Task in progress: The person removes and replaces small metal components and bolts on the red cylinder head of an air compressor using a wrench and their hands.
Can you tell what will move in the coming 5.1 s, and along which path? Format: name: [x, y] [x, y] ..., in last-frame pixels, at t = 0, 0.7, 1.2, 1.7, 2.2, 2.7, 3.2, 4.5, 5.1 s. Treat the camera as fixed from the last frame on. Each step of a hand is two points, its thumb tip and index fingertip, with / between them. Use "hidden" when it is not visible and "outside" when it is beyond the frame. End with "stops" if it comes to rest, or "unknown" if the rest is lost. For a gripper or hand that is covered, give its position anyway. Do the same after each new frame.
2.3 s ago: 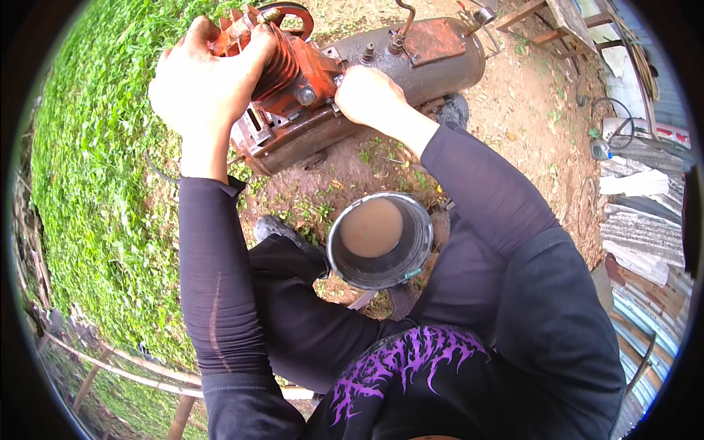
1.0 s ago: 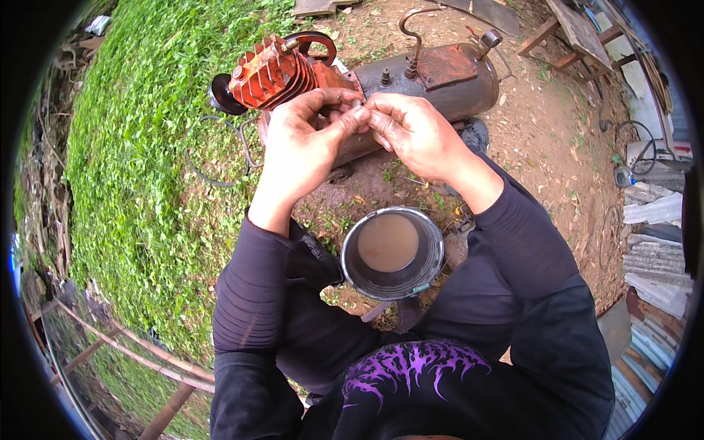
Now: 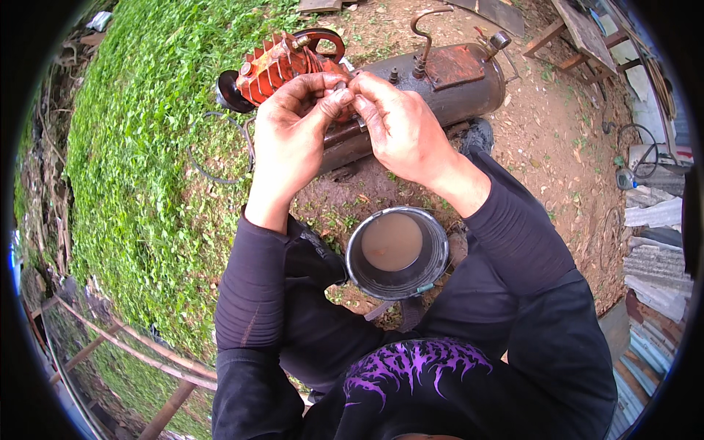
small metal piece: [344, 88] [370, 102] [368, 101] [360, 106] [362, 104] [363, 103] [354, 101] [374, 80] hidden
left hand: [343, 94]/[341, 83] [361, 97]/[363, 93] [354, 100]/[352, 102] [345, 105]/[346, 104] [360, 97]/[355, 92] [356, 111]/[354, 102] [344, 103]/[344, 98] [273, 66]/[249, 47] [324, 210]/[322, 211]
right hand: [355, 100]/[352, 99] [378, 102]/[386, 108] [379, 104]/[383, 108] [370, 107]/[375, 108] [368, 103]/[368, 107] [370, 108]/[373, 113] [363, 104]/[359, 93] [371, 81]/[374, 79] [421, 77]/[425, 81]

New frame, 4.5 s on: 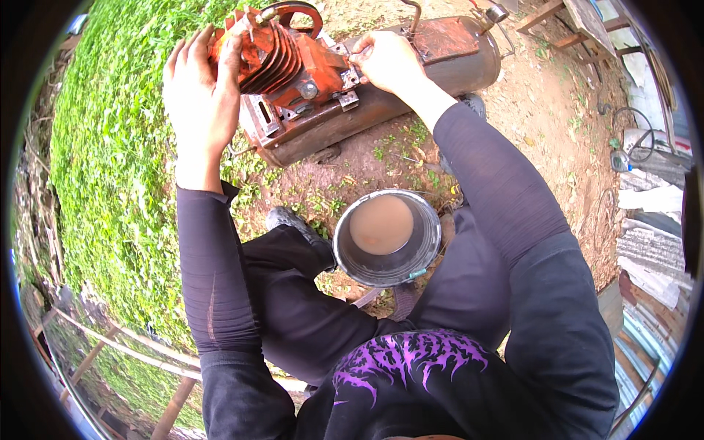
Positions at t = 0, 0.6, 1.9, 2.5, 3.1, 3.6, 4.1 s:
left hand: [238, 46]/[212, 28] [309, 194]/[307, 194] [317, 181]/[312, 178] [398, 152]/[394, 153] [411, 161]/[409, 160] [407, 165]/[412, 169] [351, 169]/[348, 164]
right hand: [353, 55]/[357, 53] [409, 49]/[414, 53] [454, 44]/[460, 48] [489, 55]/[492, 63] [511, 63]/[512, 70] [510, 61]/[513, 66] [500, 57]/[504, 62]

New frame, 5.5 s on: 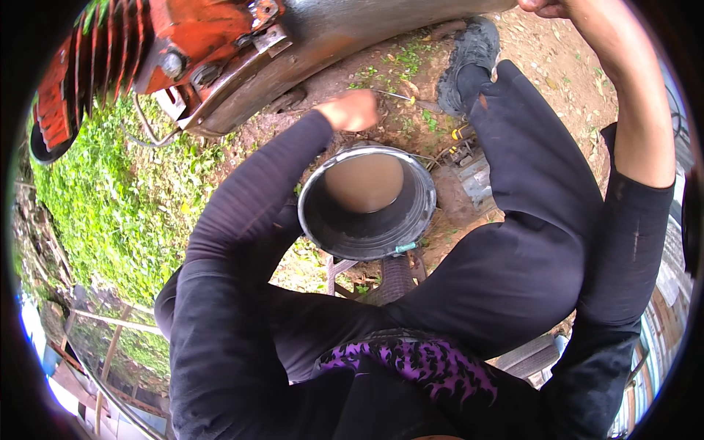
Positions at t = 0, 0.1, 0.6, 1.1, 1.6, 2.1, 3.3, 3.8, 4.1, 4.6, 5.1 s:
small metal piece: hidden hidden hidden hidden hidden outside outside outside outside [281, 4] [274, 2]
left hand: [372, 115]/[364, 118] [309, 141]/[302, 141] [261, 160]/[261, 161] [183, 152]/[174, 163] [69, 179]/[75, 170] unknown
right hand: outside outside outside outside outside outside [284, 1]/outside outside outside outside outside

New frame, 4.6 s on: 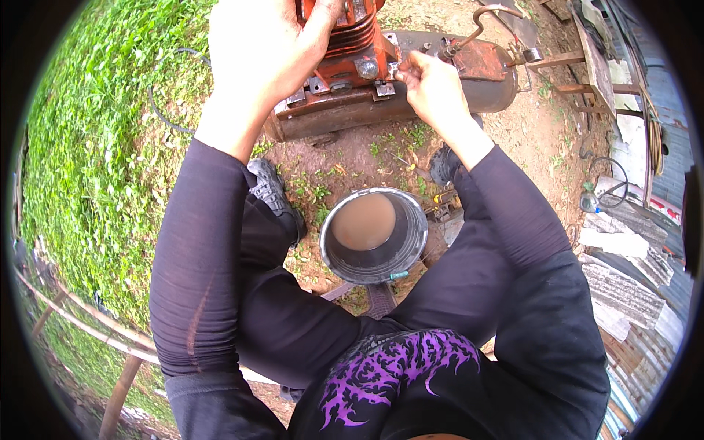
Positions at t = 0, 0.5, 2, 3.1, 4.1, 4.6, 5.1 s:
small metal piece: [395, 71] [393, 67] [395, 52] stops
left hand: outside [361, 7]/outside [352, 19]/outside [350, 18]/outside [350, 17]/outside [350, 17]/outside [354, 11]/outside
right hand: [405, 69]/[409, 64] [404, 69]/[404, 64] [396, 49]/[404, 53] stops

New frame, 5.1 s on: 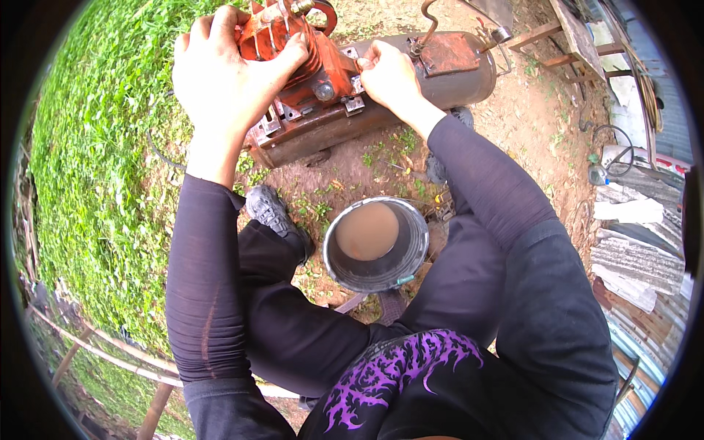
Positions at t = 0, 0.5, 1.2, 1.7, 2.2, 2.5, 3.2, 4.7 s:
small metal piece: [360, 63] [363, 68] [364, 54] [364, 61] [364, 57] [367, 59] [365, 58] [349, 47]
right hand: [361, 63]/[372, 65] [364, 66]/[372, 68] [366, 54]/[372, 57] [367, 59]/[371, 55] [367, 55]/[368, 50] [368, 58]/[368, 52] [367, 56]/[367, 50] [354, 45]/[351, 42]

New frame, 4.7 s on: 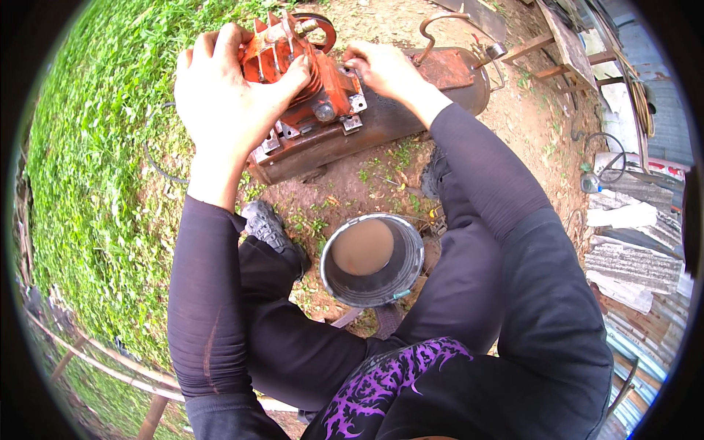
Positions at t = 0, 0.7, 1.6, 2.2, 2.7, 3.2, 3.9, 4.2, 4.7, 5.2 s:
small metal piece: [348, 65] [338, 66] [357, 63] [353, 62] [350, 71] [365, 93] [363, 90] [357, 82] [354, 71] [355, 75]
right hand: [352, 63]/[350, 59] [342, 69]/[340, 63] [358, 61]/[359, 58] [359, 62]/[359, 58] [355, 69]/[359, 66] [363, 89]/[372, 90] [365, 85]/[375, 79] [359, 79]/[368, 78] [358, 71]/[366, 66] [358, 79]/[369, 75]

